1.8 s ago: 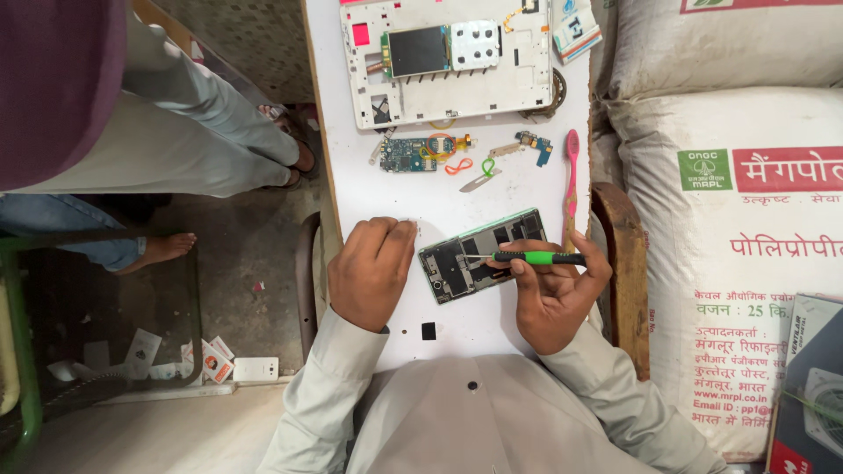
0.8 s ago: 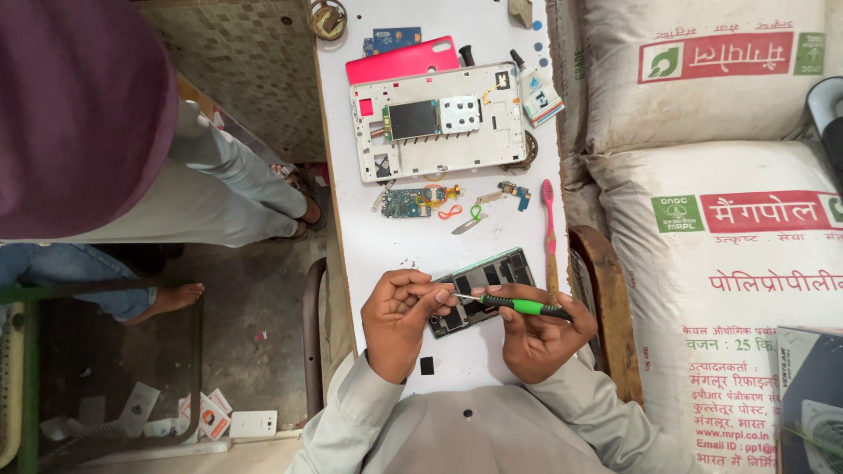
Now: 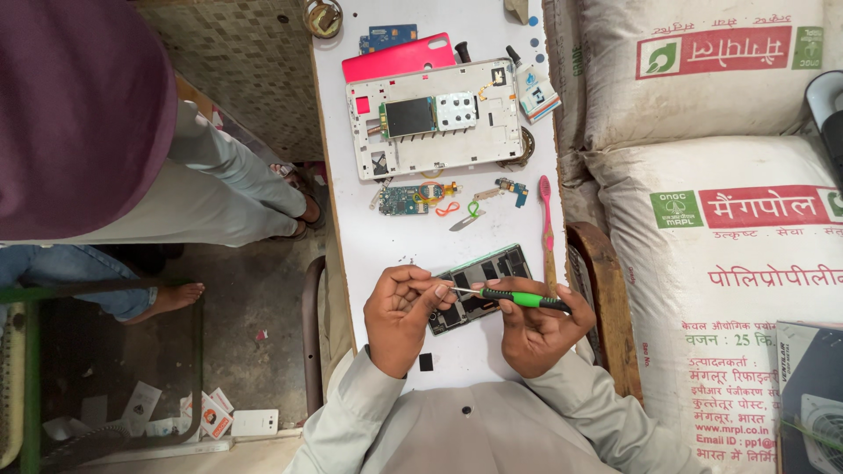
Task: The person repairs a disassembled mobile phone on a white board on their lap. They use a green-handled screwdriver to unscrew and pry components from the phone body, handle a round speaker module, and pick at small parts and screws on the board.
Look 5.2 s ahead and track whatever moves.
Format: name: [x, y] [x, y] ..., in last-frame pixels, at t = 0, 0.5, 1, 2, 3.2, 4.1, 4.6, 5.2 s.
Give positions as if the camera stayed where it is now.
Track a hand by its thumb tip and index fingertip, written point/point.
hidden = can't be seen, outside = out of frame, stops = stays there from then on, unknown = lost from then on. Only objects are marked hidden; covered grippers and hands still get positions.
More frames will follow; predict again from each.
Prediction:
green and black screwdriver: [523, 299] [525, 302] [496, 291] [475, 271] [482, 302] [470, 310] stops
left hand: [437, 287]/[426, 275] [444, 294]/[438, 286] [444, 297]/[448, 286] [445, 303]/[448, 277] [445, 333]/[458, 299] [396, 301]/[393, 286] [394, 277]/[389, 261] [402, 268]/[397, 259]
right hand: [508, 304]/[551, 289] [509, 307]/[556, 285] [488, 296]/[510, 272] [469, 280]/[480, 247] [477, 306]/[488, 284] [471, 316]/[459, 310] [470, 323]/[450, 321] [473, 320]/[461, 317]

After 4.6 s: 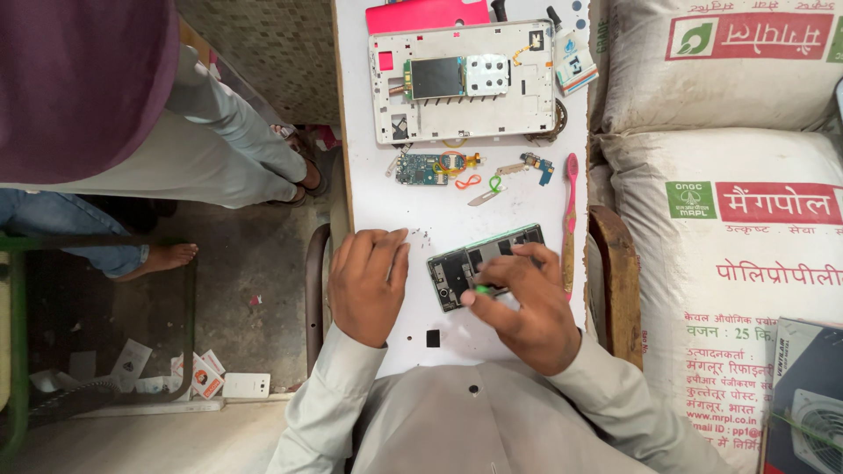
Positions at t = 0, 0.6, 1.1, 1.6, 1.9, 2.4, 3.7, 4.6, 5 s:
green and black screwdriver: [482, 290] [487, 290] [488, 281] [492, 292] [493, 287] [487, 292] [567, 327] stops
left hand: [405, 249]/[401, 233] [413, 241]/[409, 231] [411, 239]/[405, 232] [412, 241]/[408, 228] [414, 239]/[411, 228] [416, 241]/[411, 232] [459, 298]/[449, 283] stops
right hand: [482, 301]/[465, 299] [485, 298]/[478, 295] [480, 294]/[489, 289] [502, 295]/[488, 301] [487, 287]/[492, 289] [476, 292]/[481, 300] [545, 326]/[634, 331] [541, 323]/[628, 329] [540, 324]/[620, 335]

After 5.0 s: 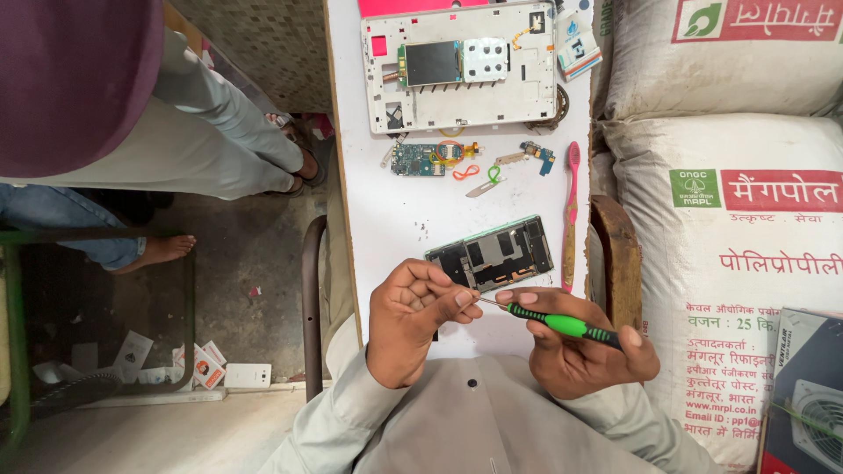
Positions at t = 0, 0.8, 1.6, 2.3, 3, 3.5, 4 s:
green and black screwdriver: [561, 324] [560, 321] [514, 290] [505, 292] [497, 305] [499, 302] [489, 315]
left hand: [461, 294]/[447, 280] [462, 296]/[454, 285] [470, 306]/[478, 288] [463, 307]/[474, 285] [437, 302]/[442, 287] unknown
right hand: [539, 318]/[621, 330] [538, 316]/[613, 325] [500, 295]/[531, 271] [492, 293]/[517, 278] [485, 312]/[489, 309] [485, 307]/[496, 307] [484, 321]/[473, 327]

